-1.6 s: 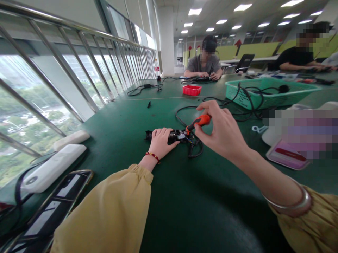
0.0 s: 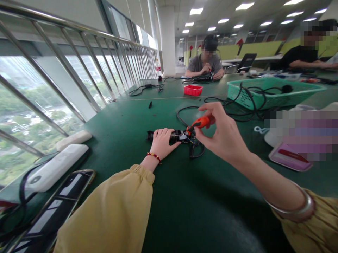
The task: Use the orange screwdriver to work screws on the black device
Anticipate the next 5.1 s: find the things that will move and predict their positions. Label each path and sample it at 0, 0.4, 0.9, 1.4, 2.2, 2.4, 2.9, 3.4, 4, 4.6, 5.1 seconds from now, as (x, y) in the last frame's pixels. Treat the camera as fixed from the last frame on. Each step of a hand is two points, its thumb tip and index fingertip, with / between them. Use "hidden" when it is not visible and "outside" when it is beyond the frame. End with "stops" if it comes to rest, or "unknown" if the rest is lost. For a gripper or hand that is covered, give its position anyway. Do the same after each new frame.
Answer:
orange and black screwdriver: (196, 126) (197, 127) (199, 130) (198, 130) (199, 132) (198, 132) (205, 161) (212, 157) (212, 158) (212, 155) (213, 154)
right hand: (197, 130)/(199, 112) (198, 130)/(197, 115) (197, 125)/(199, 125) (195, 131)/(196, 113) (195, 130)/(196, 124) (195, 133)/(198, 116) (204, 167)/(199, 162) (210, 162)/(207, 157) (211, 164)/(206, 159) (212, 159)/(211, 152) (212, 159)/(221, 143)

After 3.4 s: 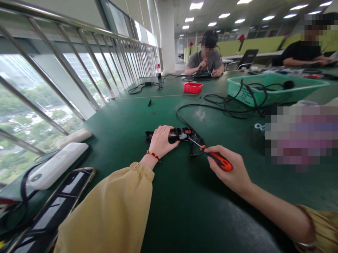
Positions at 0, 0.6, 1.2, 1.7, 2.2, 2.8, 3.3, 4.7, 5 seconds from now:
orange and black screwdriver: (211, 154) (211, 155) (211, 152) (212, 151) (212, 151) (212, 149) (212, 149) (199, 162) (199, 164)
black corded gun-shaped device: (174, 135) (174, 135) (174, 135) (174, 136) (174, 135) (174, 136) (174, 135) (163, 136) (117, 135)
left hand: (178, 141)/(175, 131) (179, 141)/(174, 131) (179, 142)/(174, 132) (179, 142)/(174, 131) (179, 142)/(174, 132) (179, 142)/(174, 132) (179, 142)/(174, 131) (164, 141)/(160, 139) (126, 136)/(120, 134)
right hand: (209, 159)/(206, 154) (210, 161)/(205, 156) (211, 156)/(210, 149) (211, 156)/(220, 140) (210, 153)/(211, 146) (210, 152)/(215, 142) (209, 152)/(215, 146) (204, 172)/(195, 168) (204, 172)/(194, 168)

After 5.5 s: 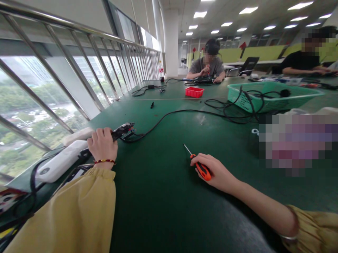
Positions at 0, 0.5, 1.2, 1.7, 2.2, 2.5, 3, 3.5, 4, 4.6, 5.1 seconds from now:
orange and black screwdriver: (197, 162) (209, 149) (206, 149) (203, 151) (199, 158) (199, 158) (198, 159) (198, 159) (198, 158) (203, 157) (204, 155)
black corded gun-shaped device: (113, 136) (151, 130) (172, 137) stops
left hand: (115, 138)/(112, 131) (149, 133)/(147, 126) (133, 137)/(138, 131) (158, 149)/(161, 149) (168, 146)/(171, 146) (169, 142)/(173, 140) (173, 140)/(177, 138) (173, 142)/(177, 139) (163, 144)/(172, 135) (166, 146)/(168, 147) (181, 138)/(181, 136)
right hand: (201, 173)/(192, 168) (204, 158)/(203, 150) (204, 159)/(200, 148) (199, 161)/(197, 153) (196, 170)/(192, 159) (196, 171)/(192, 160) (196, 171)/(192, 160) (195, 171)/(192, 161) (195, 171)/(191, 160) (200, 168)/(196, 157) (200, 164)/(196, 152)

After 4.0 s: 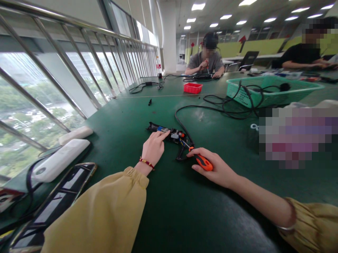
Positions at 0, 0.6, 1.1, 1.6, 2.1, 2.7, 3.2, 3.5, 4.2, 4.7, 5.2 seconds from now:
orange and black screwdriver: (196, 155) (201, 153) (201, 151) (202, 152) (204, 149) (204, 150) (206, 152) (206, 153) (206, 153) (206, 147) (205, 153)
left hand: (161, 141)/(170, 132) (164, 143)/(166, 144) (179, 135)/(178, 133) (176, 137)/(176, 132) (173, 139)/(169, 128) (178, 145)/(169, 135) stops
right hand: (193, 168)/(189, 157) (197, 164)/(193, 154) (198, 160)/(193, 149) (199, 159)/(195, 150) (204, 157)/(206, 149) (204, 154)/(206, 151) (211, 155)/(211, 146) (207, 156)/(206, 149) (203, 156)/(205, 149) (206, 154)/(215, 139) (202, 158)/(207, 145)

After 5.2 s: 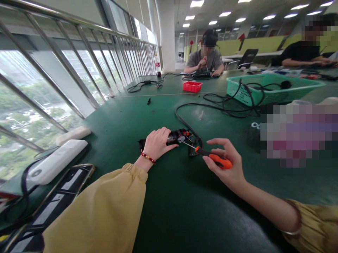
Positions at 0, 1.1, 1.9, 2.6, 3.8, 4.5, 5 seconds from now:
right hand: (203, 158)/(208, 145) (202, 159)/(208, 146) (202, 163)/(204, 150) (202, 162)/(204, 151) (211, 151)/(211, 153) stops

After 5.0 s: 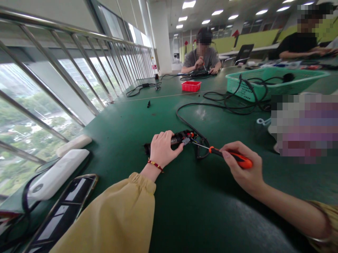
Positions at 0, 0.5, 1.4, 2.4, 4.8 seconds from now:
orange and black screwdriver: (221, 153) (218, 150) (220, 153) (220, 152) (216, 132)
right hand: (222, 153)/(222, 156) (218, 155)/(226, 144) (215, 156)/(220, 144) (219, 154)/(227, 138) (218, 129)/(218, 121)

